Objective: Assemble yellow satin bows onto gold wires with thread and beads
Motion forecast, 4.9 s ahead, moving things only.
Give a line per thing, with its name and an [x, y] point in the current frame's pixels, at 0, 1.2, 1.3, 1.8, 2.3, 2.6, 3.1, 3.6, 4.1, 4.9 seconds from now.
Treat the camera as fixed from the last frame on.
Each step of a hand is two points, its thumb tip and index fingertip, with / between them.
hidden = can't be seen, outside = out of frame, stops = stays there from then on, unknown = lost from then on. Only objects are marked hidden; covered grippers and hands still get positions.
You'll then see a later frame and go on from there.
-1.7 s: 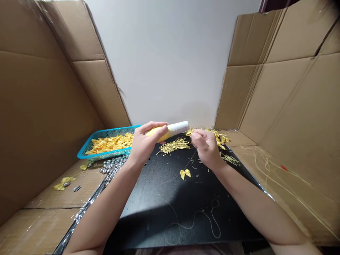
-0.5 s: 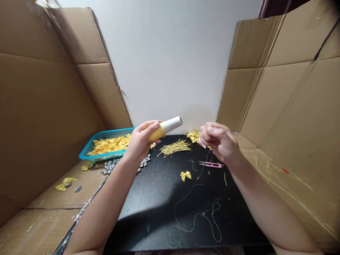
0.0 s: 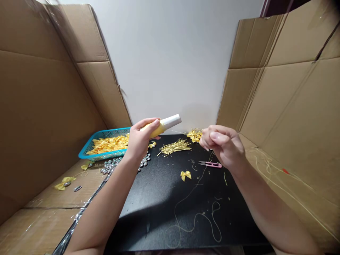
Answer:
yellow thread spool with white core: [161, 125] [166, 136] [166, 136] [166, 137] [167, 137] [167, 136] stops
pink thread snips: [211, 164] [211, 164] [211, 164] [202, 144] [195, 147] [195, 144] [197, 143] [197, 143] [196, 142] [194, 141]
length of thin yellow thread: [193, 224] [202, 211] stops
left hand: [160, 121]/[160, 120] [170, 131]/[167, 131] [169, 131]/[167, 130] [170, 131]/[167, 131] [172, 133]/[170, 132] [171, 132]/[169, 132] stops
right hand: [209, 134]/[221, 148] [211, 170]/[211, 163] [211, 168]/[211, 163] [197, 151]/[197, 147] [187, 148]/[191, 148] [186, 146]/[190, 147] [186, 143]/[190, 145] [186, 143]/[190, 145] [188, 142]/[190, 144] [183, 141]/[186, 144]

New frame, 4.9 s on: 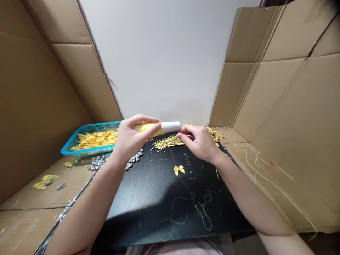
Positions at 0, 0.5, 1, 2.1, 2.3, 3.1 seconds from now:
yellow thread spool with white core: [158, 128] [162, 126] [222, 115] [234, 128] stops
pink thread snips: [188, 136] [194, 122] [234, 107] [197, 150] [199, 149] [211, 150]
left hand: [162, 126]/[160, 124] [163, 123]/[162, 122] [168, 128]/[169, 130] [177, 184]/[179, 180] [163, 176]/[163, 172] [163, 171]/[160, 176]
right hand: [177, 136]/[180, 139] [180, 133]/[183, 126] [224, 110]/[227, 111] [198, 151]/[199, 150] [199, 150]/[199, 150] [212, 153]/[213, 152]

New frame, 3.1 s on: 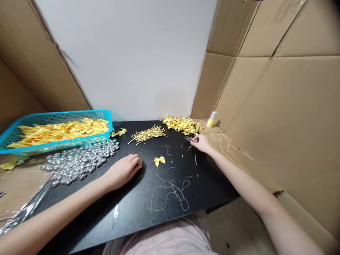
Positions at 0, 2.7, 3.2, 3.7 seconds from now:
length of thin yellow thread: [174, 191] [150, 172] [177, 190] [177, 190]
right hand: [192, 143]/[193, 142] [263, 141]/[267, 142] [276, 145]/[278, 151] [198, 182]/[199, 180]

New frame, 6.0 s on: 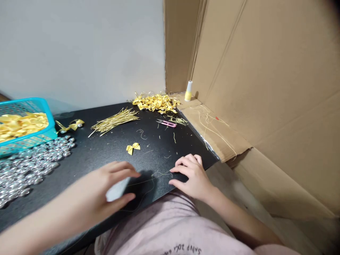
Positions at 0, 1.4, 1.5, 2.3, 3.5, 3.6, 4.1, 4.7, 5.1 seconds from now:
length of thin yellow thread: [153, 177] [169, 176] [169, 173] [168, 174] [168, 175] [167, 175] [167, 175] [142, 173] [121, 184]
left hand: [136, 193]/[141, 182] [157, 211]/[170, 178] [156, 210]/[170, 178] [153, 211]/[167, 181] [150, 211]/[165, 183] [150, 211]/[165, 183] [147, 210]/[160, 180] [143, 154]/[147, 164] [117, 154]/[120, 166]
right hand: [169, 181]/[171, 175] [177, 190]/[170, 181] [178, 186]/[172, 178] [180, 183]/[174, 171] [183, 176]/[179, 164] [175, 174]/[173, 165] [173, 168]/[176, 169] [159, 140]/[158, 142] [111, 160]/[110, 155]

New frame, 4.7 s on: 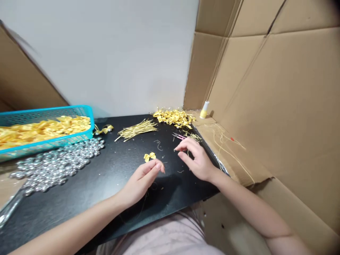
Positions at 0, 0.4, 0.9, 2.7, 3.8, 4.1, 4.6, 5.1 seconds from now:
length of thin yellow thread: [157, 182] [134, 190] [133, 192] [135, 183] hidden hidden hidden [73, 180]
red-handled needle tool: [232, 140] [232, 140] [232, 140] [232, 140] [232, 140] [233, 139] [233, 134] [234, 129]
left hand: [163, 164]/[163, 174] [142, 159]/[140, 171] [137, 159]/[139, 168] [82, 154]/[90, 133] unknown
right hand: [178, 153]/[176, 154] [137, 165]/[135, 160] [140, 150]/[141, 149] [140, 129]/[144, 131] [181, 145]/[181, 145] [233, 139]/[232, 138] [227, 135]/[231, 132] [230, 123]/[234, 129]

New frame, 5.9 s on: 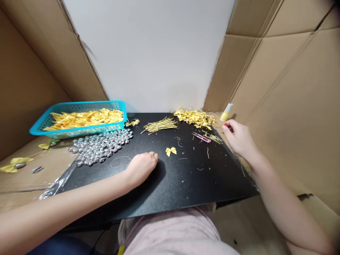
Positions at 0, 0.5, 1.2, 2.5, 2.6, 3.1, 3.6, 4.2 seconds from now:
length of thin yellow thread: [119, 159] [149, 163] [134, 169] [136, 171] [136, 171] [134, 171] [132, 155] [140, 144]
red-handled needle tool: [227, 125] [175, 148] hidden [154, 157] [154, 157] [159, 149] hidden hidden
left hand: [152, 160]/[152, 164] [154, 154]/[151, 158] [143, 141]/[134, 153] [153, 157]/[151, 161] [155, 158]/[152, 164] [152, 157]/[151, 161] [152, 121]/[147, 131] [163, 92]/[158, 107]
right hand: [222, 126]/[223, 131] [176, 147]/[178, 156] [166, 142]/[167, 153] [161, 156]/[157, 160] [160, 155]/[157, 160] [160, 154]/[163, 156] [172, 110]/[169, 126] [177, 75]/[166, 92]

